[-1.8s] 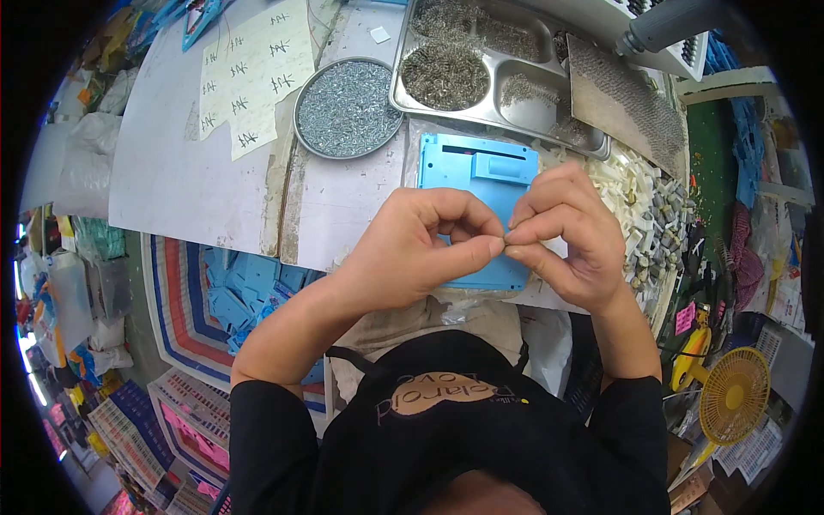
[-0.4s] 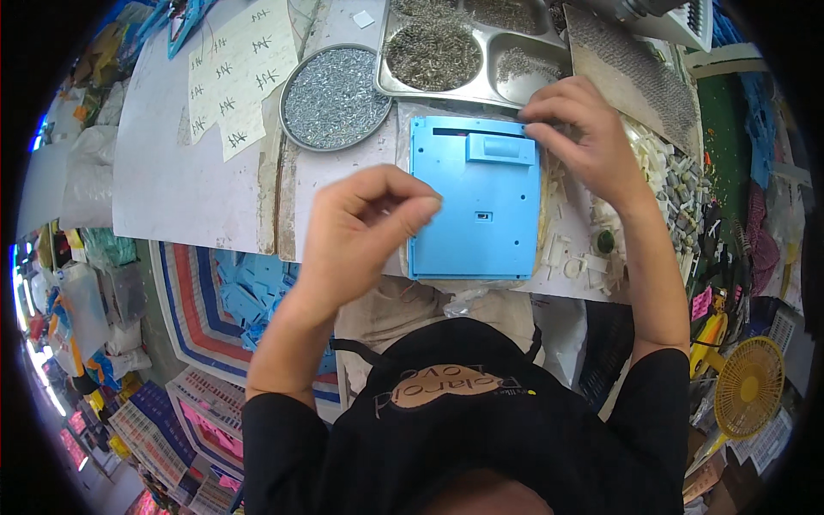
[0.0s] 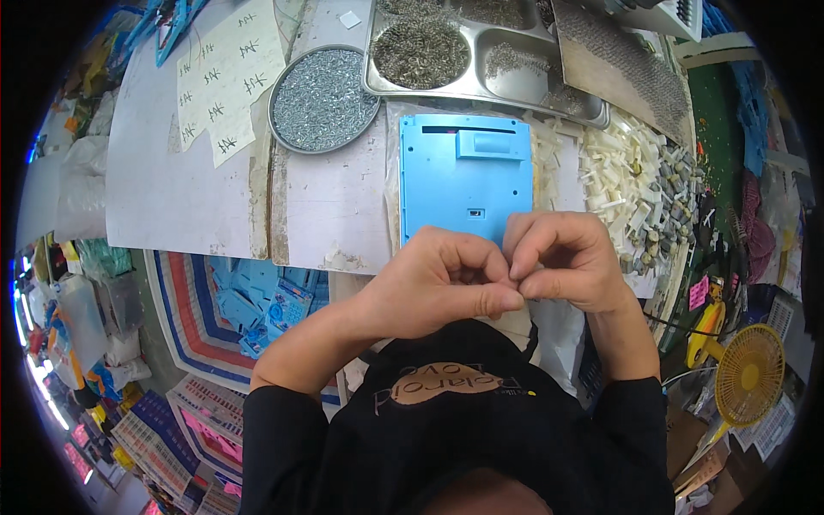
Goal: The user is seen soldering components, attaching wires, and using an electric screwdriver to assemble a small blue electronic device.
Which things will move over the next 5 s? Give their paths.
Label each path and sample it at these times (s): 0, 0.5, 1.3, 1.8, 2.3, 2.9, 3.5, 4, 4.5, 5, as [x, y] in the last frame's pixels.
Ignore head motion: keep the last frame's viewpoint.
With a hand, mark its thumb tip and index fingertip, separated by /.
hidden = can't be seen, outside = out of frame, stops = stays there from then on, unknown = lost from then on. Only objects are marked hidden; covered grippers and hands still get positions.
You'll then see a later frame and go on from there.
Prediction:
gray electric screwdriver: hidden hidden hidden hidden hidden [686, 333] [497, 283] [622, 327] [548, 391] [427, 365]
left hand: [512, 297]/[510, 299] [505, 278]/[500, 298] [504, 251]/[515, 233] [407, 170]/[407, 145] [325, 108]/[319, 105] [470, 240]/[465, 236] [374, 128]/[369, 108] [315, 70]/[302, 77] [471, 234]/[458, 226] [477, 246]/[462, 241]
right hand: [517, 296]/[512, 272] [514, 294]/[521, 278] [539, 202]/[538, 182] [668, 126]/[669, 109] unknown

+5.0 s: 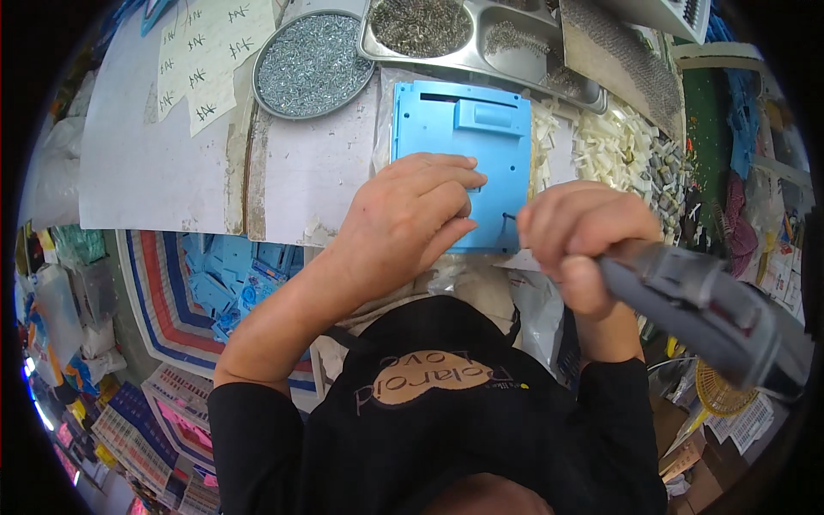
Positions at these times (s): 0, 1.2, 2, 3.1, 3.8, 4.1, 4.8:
gray electric screwdriver: [676, 299] [660, 56] [621, 17] [526, 1] [501, 3] [602, 27] [553, 24]
left hand: [470, 223]/[455, 215] [466, 230]/[469, 209] [380, 157]/[372, 164] [411, 185]/[414, 173] [424, 194]/[421, 189] [423, 193]/[422, 175] [417, 185]/[415, 163]
right hand: [557, 276]/[584, 259] [563, 53]/[570, 33] [558, 31]/outside [449, 38]/outside [400, 78]/[403, 35] [636, 150]/[597, 30] [550, 174]/[520, 48]

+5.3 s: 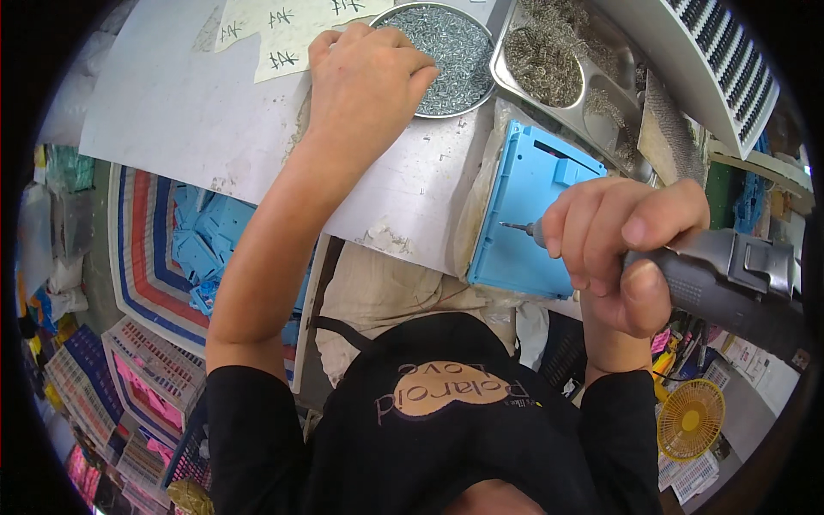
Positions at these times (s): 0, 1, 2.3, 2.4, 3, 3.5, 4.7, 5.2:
closed blue plastic device: [538, 212] [538, 212] [538, 212] [538, 212] [538, 212] [538, 212] [538, 212] [174, 175]
gray electric screwdriver: [695, 277] [689, 393] [647, 426] [670, 409] [731, 279] [730, 279] [723, 351] [775, 329]
left hand: [434, 71]/[424, 68] [482, 266]/[492, 253] [475, 289]/[510, 247] [476, 286]/[510, 246] [534, 255]/[558, 236] [533, 255]/[558, 235] [543, 237]/[569, 210] [137, 213]/[122, 207]
right hand: [644, 285]/[642, 220] [640, 413]/[658, 346] [556, 355]/[576, 329] [582, 354]/[601, 325] [686, 245]/[694, 227] [690, 247]/[699, 217] [679, 317]/[683, 290] [749, 292]/[754, 259]

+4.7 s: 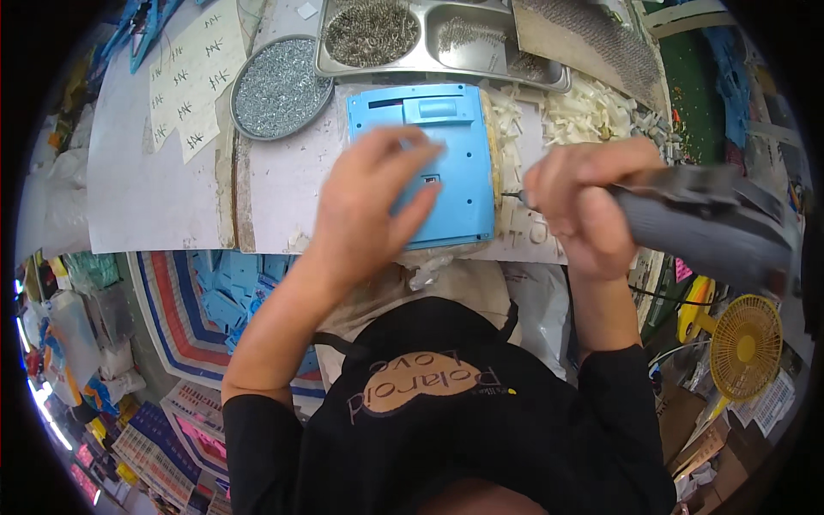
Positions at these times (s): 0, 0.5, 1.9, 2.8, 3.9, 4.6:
closed blue plastic device: [421, 165] [155, 251] hidden hidden hidden hidden
gray electric screwdriver: [676, 219] [749, 135] hidden hidden hidden hidden
open blue casing with circuit board: hidden hidden [300, 138] [411, 169] [415, 169] [424, 172]
left hand: [430, 185]/[437, 146] [138, 283]/[128, 283] [355, 235]/[347, 202] [429, 260]/[439, 229] [377, 272]/[368, 254] [376, 267]/[377, 251]
right hand: [591, 201]/[585, 161] [707, 116]/[690, 69] [399, 113]/[368, 90] [499, 167]/[525, 166] [398, 268]/[397, 249] outside

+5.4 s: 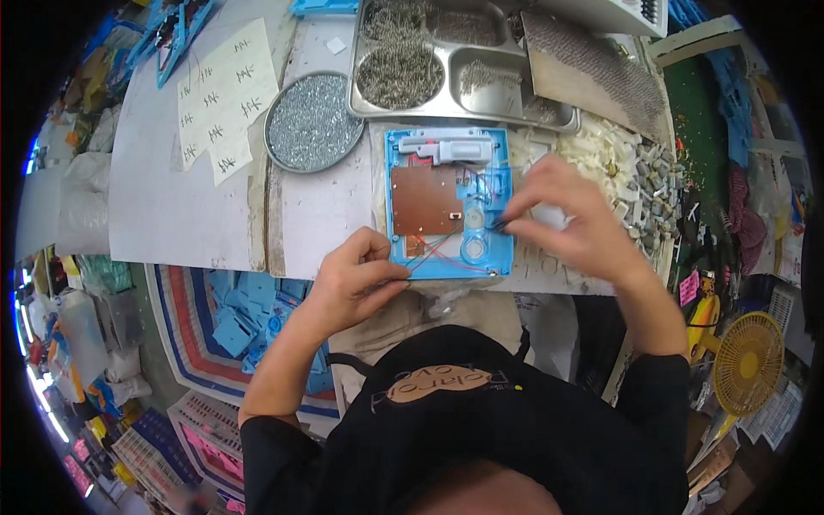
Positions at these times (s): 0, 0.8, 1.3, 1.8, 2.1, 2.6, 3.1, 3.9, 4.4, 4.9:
small round black speaker: [505, 227] [472, 249] stops
white plastic bracket: hidden hidden [635, 208] [528, 274] [500, 287] [554, 273] [484, 220] stops
left hand: [400, 288]/[402, 272] [398, 292]/[402, 270] [499, 98]/[496, 84] [461, 266]/[456, 255] [471, 277]/[471, 263] [481, 202]/[478, 190] [447, 208]/[448, 203] [447, 209]/[447, 206] [436, 214]/[439, 209] [465, 231]/[483, 214]
right hand: [523, 221]/[519, 205] [590, 213]/[588, 200] [616, 214]/[622, 201] [527, 294]/[530, 264] [516, 300]/[512, 279] [551, 290]/[554, 261] [514, 237]/[503, 214] [497, 233]/[492, 215] [557, 240]/[556, 217] [652, 185]/[661, 179]

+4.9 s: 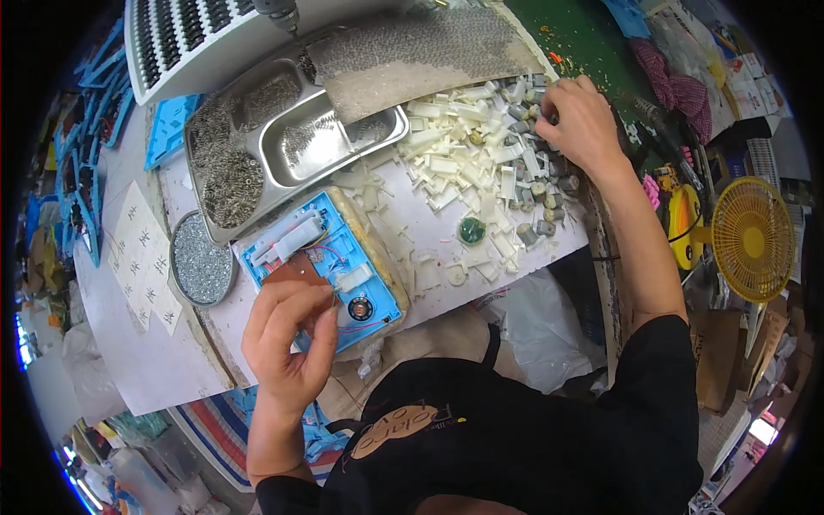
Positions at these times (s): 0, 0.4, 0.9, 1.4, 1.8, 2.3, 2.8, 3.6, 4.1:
small gray motor: hidden hidden [511, 166] [504, 205] [526, 220] [523, 196] [449, 283] [506, 211] [478, 223]
left hand: [329, 307]/[326, 290] [454, 204]/[455, 190] [502, 167]/[487, 180] [493, 184]/[488, 166] [470, 78]/[450, 70] [472, 65]/[465, 61] [431, 297]/[436, 276] [394, 338]/[399, 324] [377, 345]/[377, 334]
right hand: [547, 121]/[553, 109] [533, 115]/[534, 104] [496, 186]/[497, 147] [515, 212]/[519, 199] [536, 204]/[529, 197] [530, 190]/[526, 185] [473, 271]/[466, 256] [516, 215]/[510, 203] [493, 226]/[467, 211]

